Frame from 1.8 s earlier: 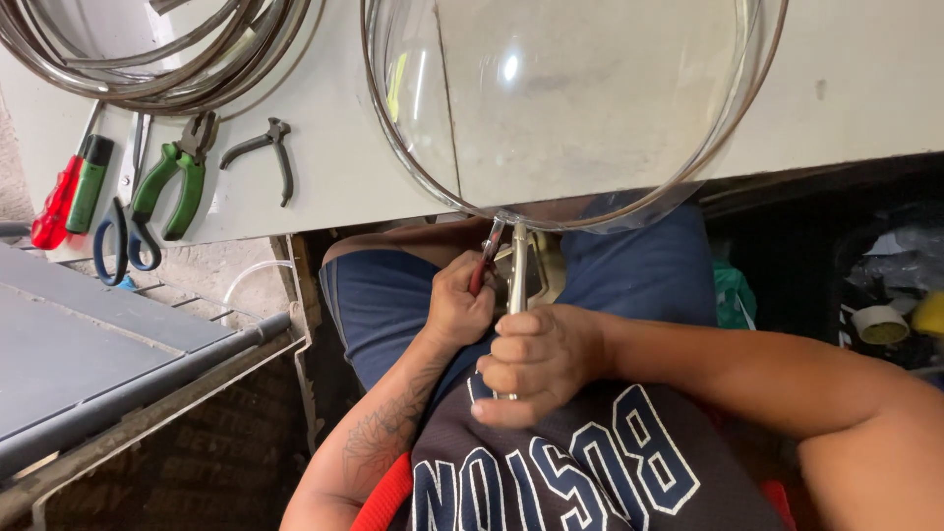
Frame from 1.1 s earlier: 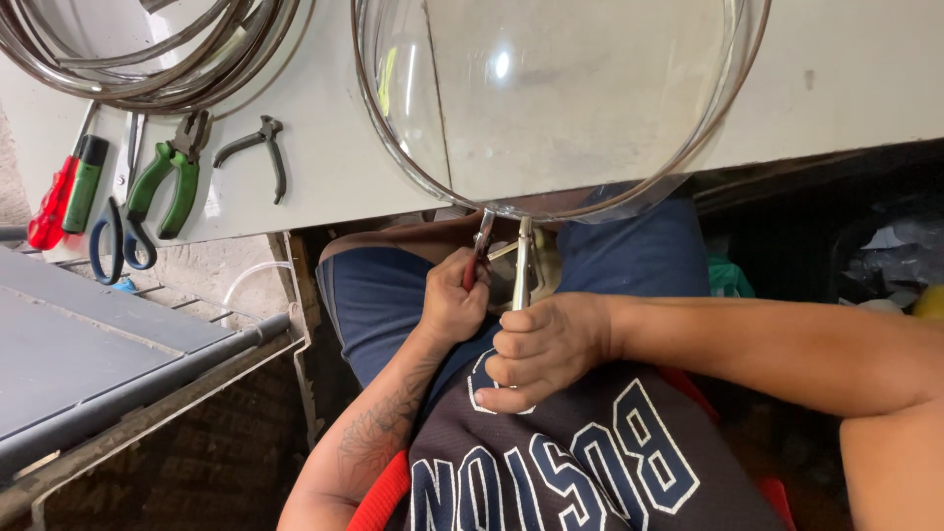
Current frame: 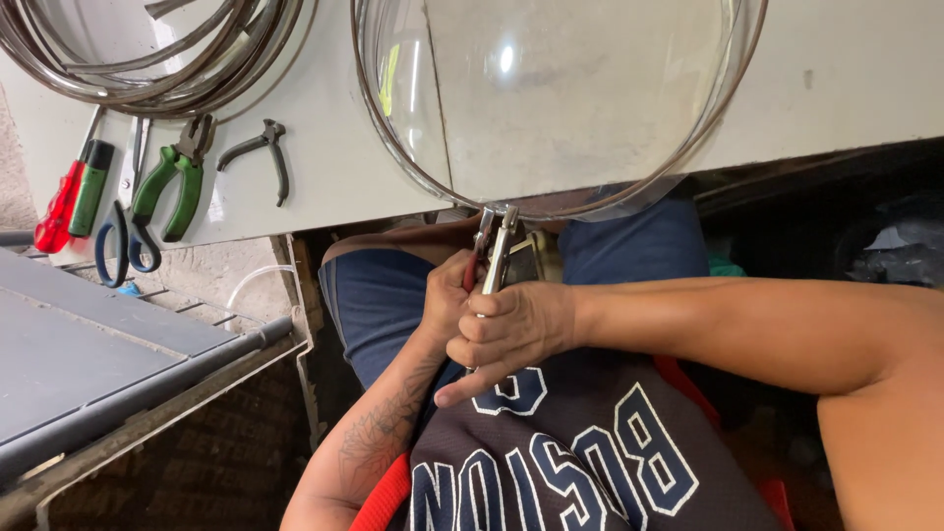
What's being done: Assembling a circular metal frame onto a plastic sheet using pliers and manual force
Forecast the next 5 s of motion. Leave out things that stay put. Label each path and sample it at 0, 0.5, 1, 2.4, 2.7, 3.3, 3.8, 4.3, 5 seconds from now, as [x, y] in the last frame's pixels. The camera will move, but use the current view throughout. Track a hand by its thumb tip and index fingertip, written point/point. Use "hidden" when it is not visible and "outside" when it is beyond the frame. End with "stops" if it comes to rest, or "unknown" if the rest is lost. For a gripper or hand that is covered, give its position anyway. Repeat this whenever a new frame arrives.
silver locking pliers: [491, 283] [493, 279] [494, 273] [493, 280] [495, 281] [495, 277] [496, 276] [496, 278] [511, 299]
left hand: [480, 279]/[480, 287] [487, 277]/[479, 288] [488, 281]/[473, 290] [479, 275]/[489, 271] [475, 280]/[483, 280] [468, 281]/[481, 275] [470, 286]/[482, 281] [475, 288]/[476, 291] [470, 293]/[478, 297]
right hand: [475, 354]/[431, 397] [468, 359]/[426, 393] [463, 353]/[446, 366] [454, 332]/[471, 377] [457, 334]/[473, 379] [452, 344]/[473, 374] [462, 357]/[472, 371] [471, 361]/[466, 374] [491, 367]/[473, 439]

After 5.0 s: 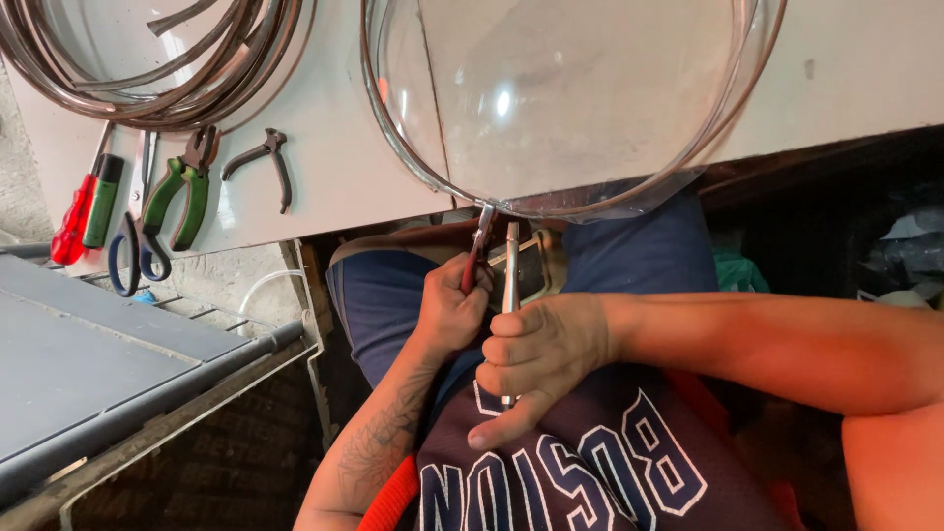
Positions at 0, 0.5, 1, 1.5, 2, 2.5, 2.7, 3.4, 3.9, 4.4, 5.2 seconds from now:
silver locking pliers: [510, 299] [513, 297] [506, 289] [501, 284] [501, 275] [504, 268] [505, 267] [505, 265] [502, 270] [500, 265] [509, 271]
left hand: [473, 293]/[480, 297] [476, 292]/[489, 290] [475, 294]/[488, 293] [481, 291]/[485, 293] [495, 285]/[481, 291] [506, 288]/[488, 293] [504, 280]/[488, 290] [503, 277]/[486, 289] [500, 273]/[499, 272] [484, 274]/[503, 263] [468, 281]/[485, 272]
right hand: [492, 368]/[475, 440] [491, 345]/[450, 421] [499, 369]/[454, 421] [497, 364]/[449, 410] [487, 345]/[449, 404] [474, 356]/[438, 384] [472, 367]/[441, 383] [476, 348]/[465, 367] [466, 345]/[467, 367] [471, 324]/[468, 372] [485, 337]/[485, 372]

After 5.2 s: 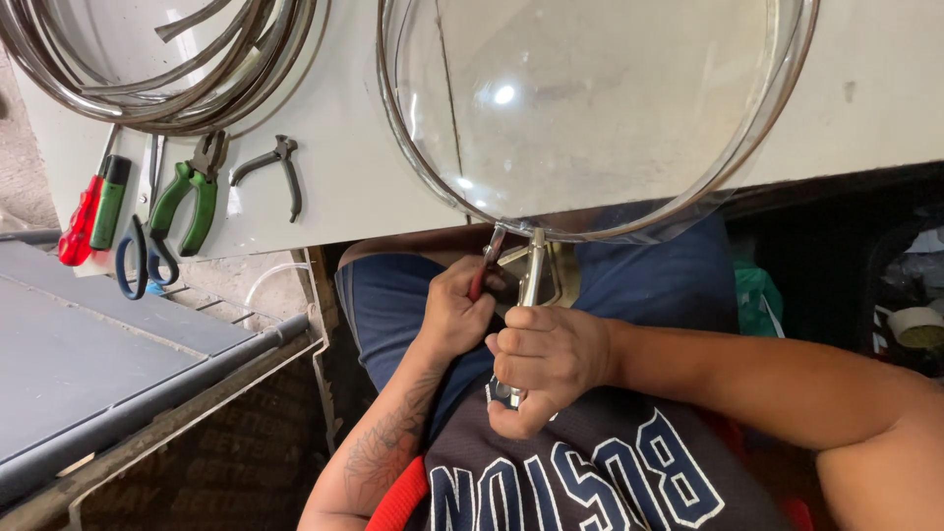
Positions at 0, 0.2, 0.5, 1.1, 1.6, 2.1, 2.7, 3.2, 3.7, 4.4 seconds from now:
circular metal frame with clear plastic sheet: [594, 81] [598, 80] [599, 76] [595, 75] [591, 75] [591, 73] [594, 60] [586, 69] [578, 69] [558, 70]
red-handled pliers: [482, 273] [482, 274] [478, 277] [467, 283] [469, 286] [467, 289] [470, 290] [473, 298] [479, 302] [484, 309]
silver locking pliers: [527, 301] [530, 303] [541, 296] [547, 295] [546, 293] [547, 292] [550, 292] [549, 310] [565, 373] [561, 313]
left hand: [480, 296]/[498, 289] [479, 300]/[489, 303] [473, 314]/[488, 304] [464, 322]/[464, 330] [471, 324]/[478, 330] [469, 309]/[476, 319] [474, 308]/[478, 315] [483, 316]/[487, 326] [487, 320]/[492, 330] [498, 331]/[501, 343]
right hand: [500, 368]/[499, 406] [500, 385]/[506, 399] [506, 369]/[511, 391] [521, 374]/[522, 389] [524, 370]/[522, 387] [527, 370]/[520, 387] [542, 373]/[519, 392] [532, 353]/[501, 386] [533, 441]/[490, 461] [531, 216]/[519, 257]

